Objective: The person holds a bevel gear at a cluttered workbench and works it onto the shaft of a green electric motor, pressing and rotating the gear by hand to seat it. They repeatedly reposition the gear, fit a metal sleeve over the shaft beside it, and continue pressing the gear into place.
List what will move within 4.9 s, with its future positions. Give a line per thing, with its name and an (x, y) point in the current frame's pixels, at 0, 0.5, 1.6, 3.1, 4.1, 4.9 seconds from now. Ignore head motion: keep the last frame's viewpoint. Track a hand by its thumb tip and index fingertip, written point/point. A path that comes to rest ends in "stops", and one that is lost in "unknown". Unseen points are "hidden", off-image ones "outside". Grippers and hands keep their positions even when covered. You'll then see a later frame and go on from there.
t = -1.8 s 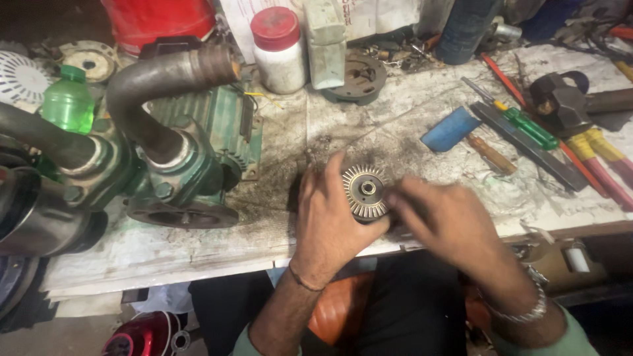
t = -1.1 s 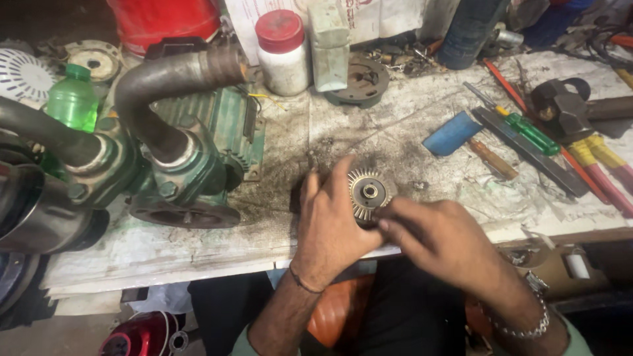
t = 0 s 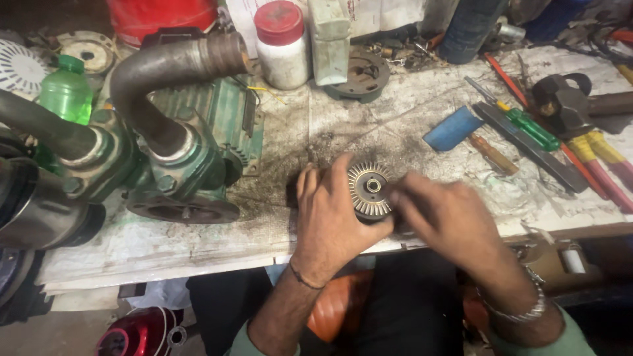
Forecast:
small flat brown abrasive piece: (391, 191) (391, 194) (387, 206) (390, 203) (385, 207) (401, 198)
left hand: (390, 216)/(349, 149) (393, 221)/(355, 148) (389, 230)/(360, 152) (392, 226)/(355, 150) stops
right hand: (397, 202)/(394, 194) (397, 203)/(400, 199) (392, 214)/(392, 204) (395, 211)/(398, 205) (393, 217)/(386, 202) (406, 202)/(407, 192)

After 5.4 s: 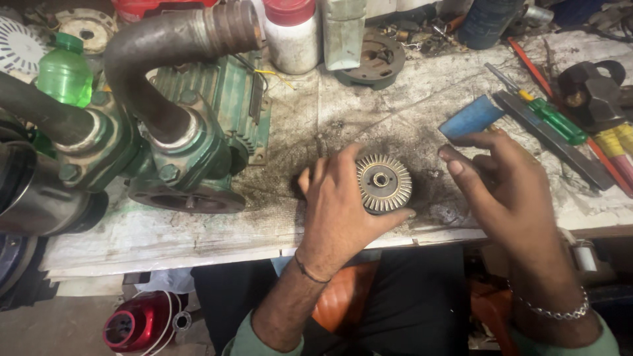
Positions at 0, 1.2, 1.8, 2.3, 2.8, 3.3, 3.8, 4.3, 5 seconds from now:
brass finned gear wheel (impeller): (381, 181) (384, 182) (383, 182) (384, 184) (385, 186) (386, 188) (387, 188) (390, 192) (388, 186)
small flat brown abrasive piece: (452, 157) (442, 157) (446, 152) (462, 179) (452, 185) (454, 183) (460, 193) (467, 182) (421, 190)
left hand: (408, 217)/(358, 143) (397, 201)/(375, 153) (401, 200)/(374, 153) (398, 204)/(375, 152) (398, 208)/(378, 152) (401, 212)/(380, 153) (403, 215)/(381, 154) (404, 220)/(385, 156) (415, 221)/(376, 150)
right hand: (454, 165)/(457, 141) (432, 160)/(441, 138) (447, 151)/(448, 134) (485, 158)/(448, 157) (467, 172)/(444, 147) (462, 191)/(442, 140) (474, 201)/(442, 143) (470, 193)/(475, 151) (429, 206)/(421, 173)

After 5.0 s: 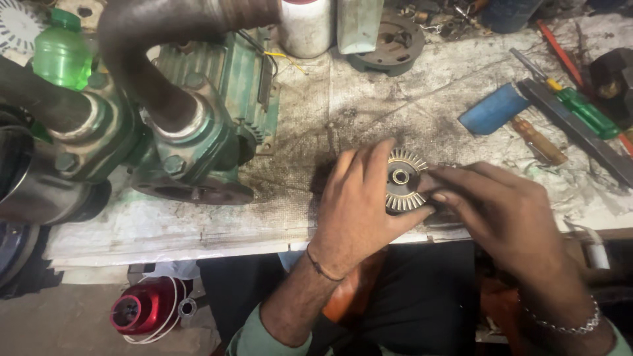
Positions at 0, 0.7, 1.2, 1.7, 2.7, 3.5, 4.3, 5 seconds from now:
small flat brown abrasive piece: (434, 184) (458, 190) (454, 184) (464, 181) (467, 181) (425, 184) (419, 202) (413, 199)
left hand: (427, 216)/(389, 141) (419, 213)/(386, 141) (423, 213)/(386, 141) (421, 212)/(386, 141) (420, 212)/(385, 141) (421, 212)/(388, 137) (419, 211)/(388, 147) (414, 211)/(386, 146)
right hand: (442, 200)/(435, 165) (474, 189)/(452, 175) (469, 188)/(441, 178) (465, 191)/(452, 184) (479, 192)/(460, 182) (432, 202)/(419, 172) (429, 219)/(405, 194) (416, 212)/(410, 200)

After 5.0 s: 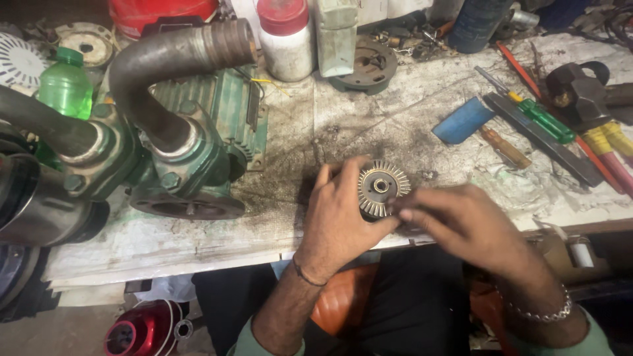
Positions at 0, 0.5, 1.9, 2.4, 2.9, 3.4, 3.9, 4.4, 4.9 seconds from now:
small flat brown abrasive piece: (399, 207) (404, 195) (402, 189) (406, 186) (399, 193) (393, 198) (403, 189) (401, 191) (395, 198)
left hand: (400, 218)/(370, 159) (402, 217)/(367, 158) (399, 213)/(358, 149) (399, 216)/(369, 143) (399, 215)/(366, 146) stops
right hand: (402, 219)/(397, 209) (410, 205)/(408, 200) (408, 199)/(406, 188) (408, 195)/(410, 182) (401, 202)/(402, 191) (398, 209)/(394, 197) (403, 199)/(404, 197) (405, 197)/(410, 194) (399, 203)/(399, 194)

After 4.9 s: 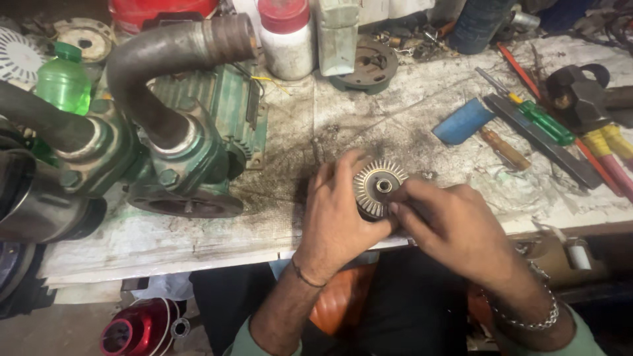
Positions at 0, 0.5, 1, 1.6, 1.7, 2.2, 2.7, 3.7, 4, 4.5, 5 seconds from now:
small flat brown abrasive piece: (395, 199) (396, 196) (400, 189) (393, 201) (401, 190) (396, 188) (398, 190) (391, 203) (401, 187) (397, 190) (391, 200)

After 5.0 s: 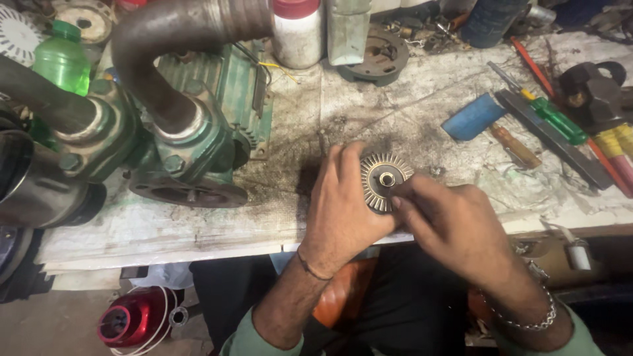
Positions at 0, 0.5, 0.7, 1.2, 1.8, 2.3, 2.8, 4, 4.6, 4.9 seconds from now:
brass finned gear wheel (impeller): (386, 181) (386, 183) (390, 176) (384, 170) (380, 165) (392, 170) (390, 172) (392, 167) stops
small flat brown abrasive piece: (396, 195) (397, 196) (427, 186) (458, 174) (451, 172) (418, 174) (418, 167) (416, 181) (416, 175) (411, 174)
left hand: (399, 207)/(364, 143) (395, 208)/(368, 144) (407, 211)/(374, 144) (404, 200)/(372, 154) (393, 190)/(374, 154) (393, 203)/(397, 163) (385, 204)/(397, 141) (375, 201)/(394, 136) stops
right hand: (400, 196)/(400, 183) (404, 204)/(402, 196) (434, 193)/(423, 182) (440, 186)/(444, 155) (434, 181)/(434, 154) (414, 184)/(421, 161) (412, 169)/(418, 147) (405, 187)/(410, 174) (410, 178)/(414, 165) (403, 176)/(410, 165)

